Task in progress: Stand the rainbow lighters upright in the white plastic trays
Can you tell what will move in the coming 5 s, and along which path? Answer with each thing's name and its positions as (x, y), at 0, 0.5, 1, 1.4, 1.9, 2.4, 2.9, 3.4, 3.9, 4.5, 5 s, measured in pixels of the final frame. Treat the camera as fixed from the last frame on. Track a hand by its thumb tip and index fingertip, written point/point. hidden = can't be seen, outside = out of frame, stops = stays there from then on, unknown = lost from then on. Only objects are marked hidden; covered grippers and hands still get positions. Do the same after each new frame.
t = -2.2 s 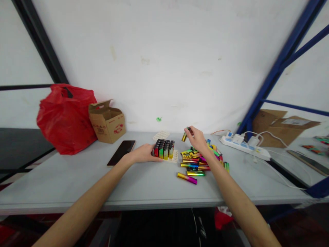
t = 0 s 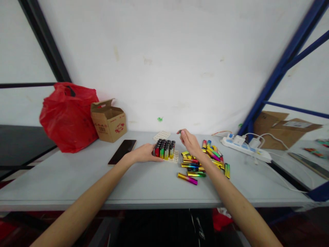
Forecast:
green and gold lighter: (181, 135) (173, 151) (171, 153) stops
right hand: (182, 132)/(178, 135) (170, 145)/(173, 146) (168, 151)/(172, 148) (167, 153)/(174, 149) (166, 152)/(174, 150) (166, 152)/(174, 150) (167, 156)/(174, 152) (168, 155)/(175, 152) (169, 154)/(175, 152) (188, 131)/(188, 138) (210, 136)/(211, 136)

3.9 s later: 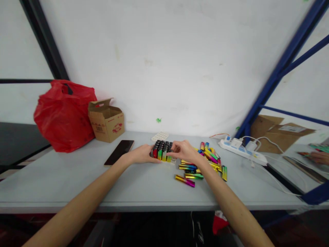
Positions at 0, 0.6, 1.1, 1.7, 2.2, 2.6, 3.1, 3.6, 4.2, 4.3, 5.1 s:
blue and gold lighter: (207, 145) (207, 145) (208, 141) (209, 138) (193, 132) (184, 139) (183, 140) (177, 145) (176, 148) stops
right hand: (166, 156)/(173, 154) (186, 133)/(187, 140) (208, 138)/(209, 138) (208, 139)/(207, 138) (189, 131)/(189, 131) (177, 136)/(183, 144) (177, 136)/(180, 143) (173, 142)/(177, 147) (175, 149)/(179, 150) (176, 150)/(180, 152) (201, 142)/(203, 140)

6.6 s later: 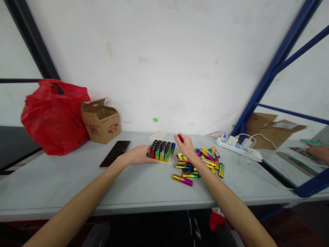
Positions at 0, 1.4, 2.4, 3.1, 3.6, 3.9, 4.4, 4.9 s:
red and gold lighter: (181, 139) (173, 150) (173, 150) (173, 150) (173, 150) (173, 150) (173, 150) hidden
green and gold lighter: (189, 147) (189, 147) (189, 147) (186, 134) (184, 137) (183, 137) (180, 137) (172, 151)
right hand: (175, 136)/(179, 143) (173, 146)/(173, 144) (188, 144)/(189, 141) (182, 131)/(181, 136) (177, 134)/(181, 143) (177, 134)/(181, 143) (175, 136)/(174, 138) (169, 148)/(170, 147)

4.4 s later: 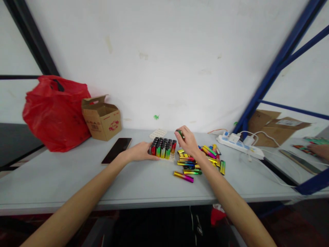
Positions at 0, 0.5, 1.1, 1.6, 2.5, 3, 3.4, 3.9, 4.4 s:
green and gold lighter: (181, 134) (173, 148) stops
green and gold lighter: (182, 151) hidden hidden hidden (184, 143) (184, 131) (181, 131) (179, 138) (181, 132)
right hand: (176, 133)/(175, 135) (170, 145)/(171, 145) (173, 149)/(177, 145) (173, 151)/(180, 149) (184, 145)/(184, 143) (184, 128)/(185, 132) (178, 129)/(177, 131) (178, 130)/(181, 140) (181, 128)/(177, 131)

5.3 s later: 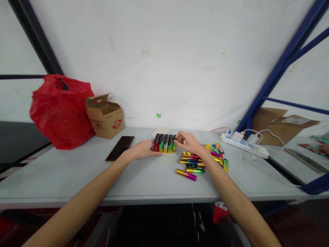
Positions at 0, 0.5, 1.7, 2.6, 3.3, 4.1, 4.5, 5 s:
magenta and gold lighter: (186, 174) (186, 174) (184, 174) (184, 126) (184, 136) (181, 133) (175, 146) (175, 148)
right hand: (175, 142)/(176, 140) (177, 145)/(178, 143) (194, 178)/(192, 175) (181, 122)/(181, 122) (176, 132)/(181, 141) (177, 132)/(175, 135) (173, 145)/(173, 143) (174, 150)/(176, 144)

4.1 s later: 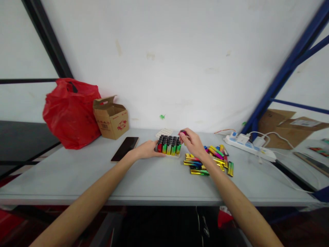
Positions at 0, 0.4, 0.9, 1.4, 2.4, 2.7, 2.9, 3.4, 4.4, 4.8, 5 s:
white plastic tray of lighters: (169, 149) (169, 149) (169, 149) (169, 149) (177, 139) (179, 137) stops
empty white plastic tray: (164, 132) (164, 132) (164, 132) (164, 132) (189, 133) (169, 151) (171, 151) (175, 151) (179, 152) stops
magenta and gold lighter: (185, 134) (179, 147) (179, 149) (187, 136) (187, 136) (187, 136) (187, 136) (187, 136) hidden hidden hidden
blue and gold lighter: hidden hidden hidden hidden hidden (201, 149) (201, 149) (201, 147) (184, 134) (184, 137) (184, 138)
right hand: (181, 134)/(179, 137) (177, 147)/(177, 145) (178, 152)/(180, 146) (185, 132)/(184, 133) (192, 143)/(190, 141) (173, 158)/(172, 156) (173, 158)/(172, 155) (201, 149)/(196, 147) (182, 137)/(183, 131) stops

